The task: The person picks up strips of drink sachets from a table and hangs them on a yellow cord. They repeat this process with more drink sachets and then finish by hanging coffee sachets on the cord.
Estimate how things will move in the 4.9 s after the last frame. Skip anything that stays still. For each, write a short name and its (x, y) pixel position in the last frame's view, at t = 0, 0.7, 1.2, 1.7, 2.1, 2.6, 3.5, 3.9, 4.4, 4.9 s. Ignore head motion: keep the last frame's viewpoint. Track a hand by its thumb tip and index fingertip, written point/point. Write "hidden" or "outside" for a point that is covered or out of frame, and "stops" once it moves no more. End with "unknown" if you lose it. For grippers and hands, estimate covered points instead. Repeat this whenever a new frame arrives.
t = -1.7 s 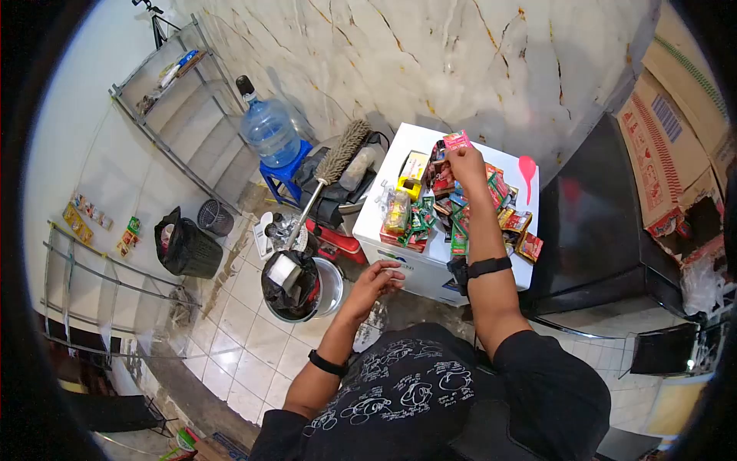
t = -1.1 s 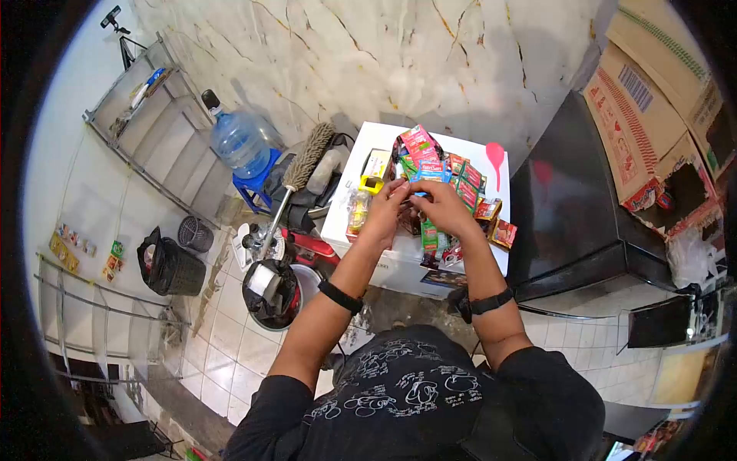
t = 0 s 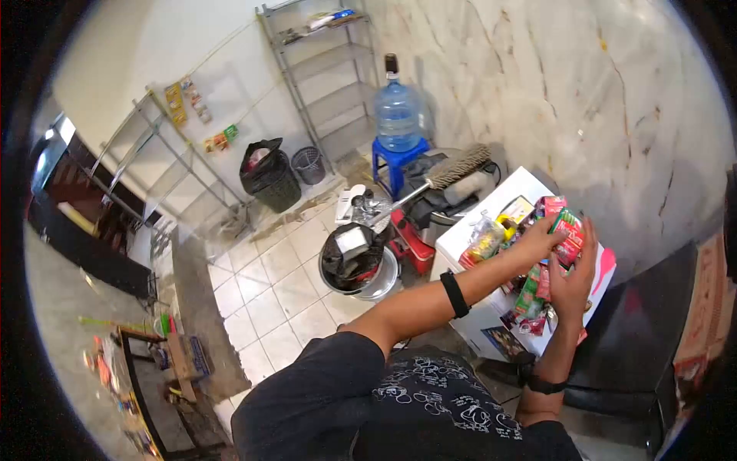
pink NutriSari sachet strip: (553, 210) (553, 210) (553, 210) (553, 210) (553, 210) (553, 210) (553, 210) (558, 230) (571, 235) (487, 195)
blue NutriSari sachet strip: (554, 248) (544, 235) (542, 237) (564, 203) (435, 205) (413, 226) (401, 281) (413, 278) (414, 273) (382, 266)
red NutriSari sachet strip with dark green edges: (568, 236) (439, 184) (423, 234) (428, 238) (378, 238) (338, 246) hidden hidden hidden hidden
left hand: (567, 235)/(570, 222) (424, 179)/(428, 167) (419, 223)/(422, 218) (425, 226)/(429, 218) (374, 226)/(376, 226) (329, 233)/(335, 233) (392, 259)/(396, 250) (404, 255)/(408, 246) (406, 251)/(410, 240) (379, 245)/(390, 233)
right hand: (559, 254)/(587, 220) (550, 235)/(565, 230) (552, 238)/(553, 241) (584, 206)/(584, 206) (465, 203)/(471, 200) (423, 207)/(430, 207) (539, 231)/(552, 222) (552, 249)/(575, 243) (582, 218)/(585, 215) (484, 223)/(496, 197)

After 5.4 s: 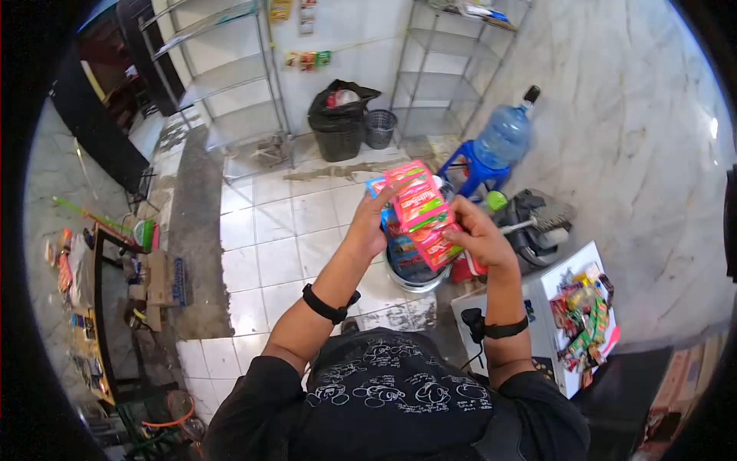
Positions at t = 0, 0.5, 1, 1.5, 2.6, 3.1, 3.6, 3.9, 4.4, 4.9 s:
pink NutriSari sachet strip: (424, 213) (315, 98) (342, 12) outside outside outside outside outside outside outside
blue NutriSari sachet strip: (389, 219) (302, 116) (329, 36) (363, 13) outside outside outside outside outside outside
left hand: (386, 177)/(406, 179) (320, 109)/(316, 105) (341, 22)/(334, 18) outside outside outside outside outside outside outside
right hand: (443, 234)/(446, 221) (338, 122)/(338, 107) (360, 37)/(359, 29) (382, 6)/(383, 3) outside outside outside outside outside outside

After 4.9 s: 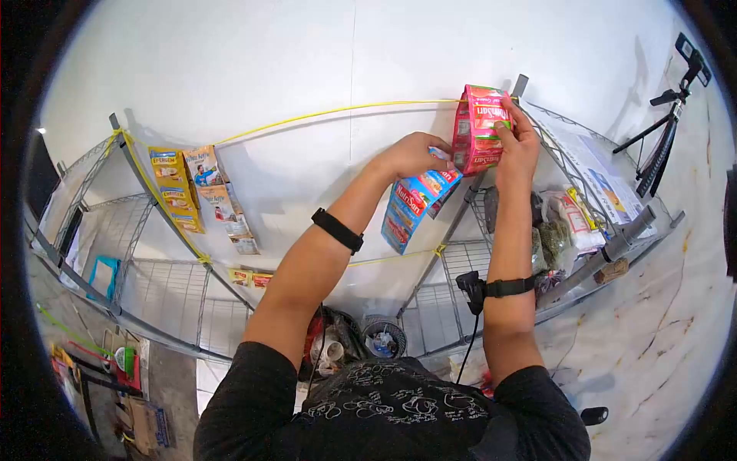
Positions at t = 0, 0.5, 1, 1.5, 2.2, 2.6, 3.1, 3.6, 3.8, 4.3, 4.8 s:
pink NutriSari sachet strip: (481, 127) (490, 137) (475, 142) (469, 141) (456, 146) (456, 146) (459, 139) (488, 138) (457, 156) (444, 149) (408, 126)
blue NutriSari sachet strip: (415, 202) (433, 187) (416, 194) (393, 226) (365, 245) (349, 258) (397, 216) (428, 188) (411, 198) (378, 214) (393, 204)
left hand: (450, 168)/(450, 153) (465, 157)/(460, 126) (441, 160)/(447, 141) (387, 183)/(390, 165) (364, 209)/(363, 195) (374, 222)/(387, 206) (424, 181)/(438, 156) (458, 146)/(464, 112) (446, 156)/(458, 134) (391, 164)/(399, 155) (399, 164)/(393, 146)
right hand: (497, 122)/(504, 101) (509, 156)/(514, 136) (478, 145)/(487, 119) (466, 171)/(467, 159) (420, 205)/(426, 199) (463, 165)/(486, 153) (481, 139)/(486, 137) (523, 160)/(522, 151) (481, 190)/(479, 187) (469, 175)/(472, 173) (408, 179)/(416, 177)

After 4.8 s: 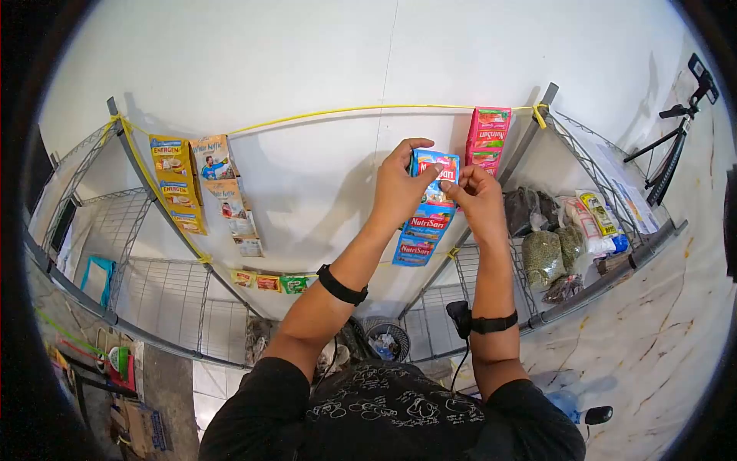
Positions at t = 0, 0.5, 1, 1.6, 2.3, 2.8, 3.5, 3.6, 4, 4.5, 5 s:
blue NutriSari sachet strip: (428, 207) (456, 205) (471, 183) (449, 160) (451, 153) (444, 158) stops
red NutriSari sachet strip with dark green edges: hidden (396, 216) (431, 231) (417, 163) (413, 209) (407, 210) (404, 132) (409, 113) (410, 91) (388, 116) (399, 134)
left hand: (438, 166)/(431, 147) (395, 175)/(397, 161) (458, 189)/(460, 172) (437, 102)/(433, 113) (437, 164)/(435, 168) (425, 167)/(423, 165) (409, 75)/(409, 64) (414, 61)/(416, 52) (410, 53)/(415, 45) (378, 87)/(382, 81) (397, 132)/(405, 124)
right hand: (444, 182)/(451, 180) (465, 179)/(470, 174) (486, 158)/(491, 144) (465, 154)/(478, 124) (465, 171)/(468, 158) (459, 176)/(463, 160) (457, 168)/(448, 172) (456, 170)/(448, 174) unknown

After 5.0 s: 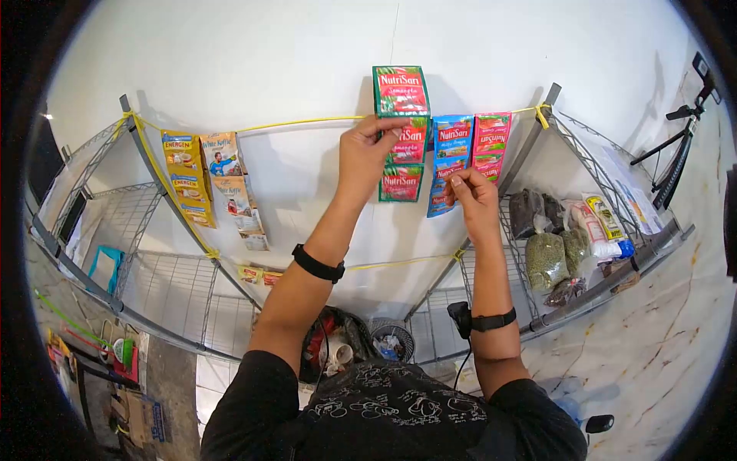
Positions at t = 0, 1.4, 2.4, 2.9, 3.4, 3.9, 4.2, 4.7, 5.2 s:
red NutriSari sachet strip with dark green edges: (402, 134) (401, 172) stops
left hand: (398, 131)/(406, 123) (387, 216)/(388, 195) (389, 358)/(412, 313) (336, 421)/(390, 401) unknown
right hand: (454, 177)/(447, 179) (438, 194)/(433, 195) (409, 338)/(419, 299) outside outside unknown

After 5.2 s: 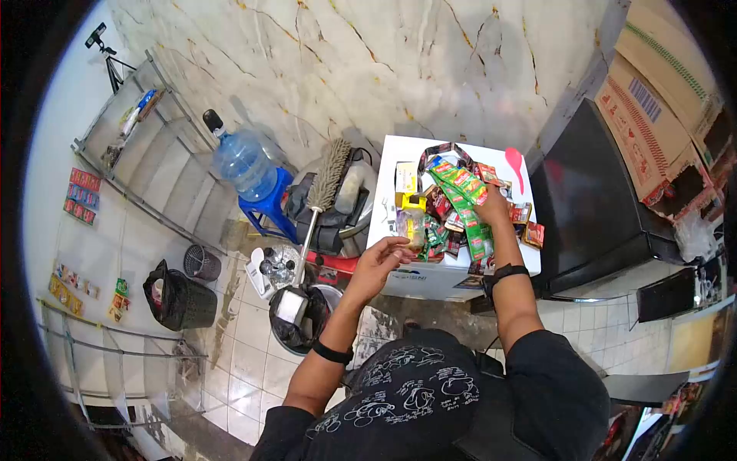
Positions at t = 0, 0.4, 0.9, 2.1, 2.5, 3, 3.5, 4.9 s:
long bright green NutriSari sachet strip: (463, 194) (469, 197) (496, 203) (303, 418) (146, 327) (133, 349) (145, 342) (68, 244)
left hand: (402, 253)/(409, 243) (425, 238)/(432, 226) (472, 257)/(478, 250) (319, 383)/(333, 340) (115, 337)/(117, 321) (102, 366)/(104, 346) (123, 344)/(131, 339) (59, 242)/(52, 232)
right hand: (475, 207)/(487, 187) (489, 179)/(500, 162) (532, 171)/(541, 153) outside/(331, 451) (209, 387)/(187, 355) (169, 376)/(150, 347) (131, 320)/(135, 327) (73, 236)/(71, 228)

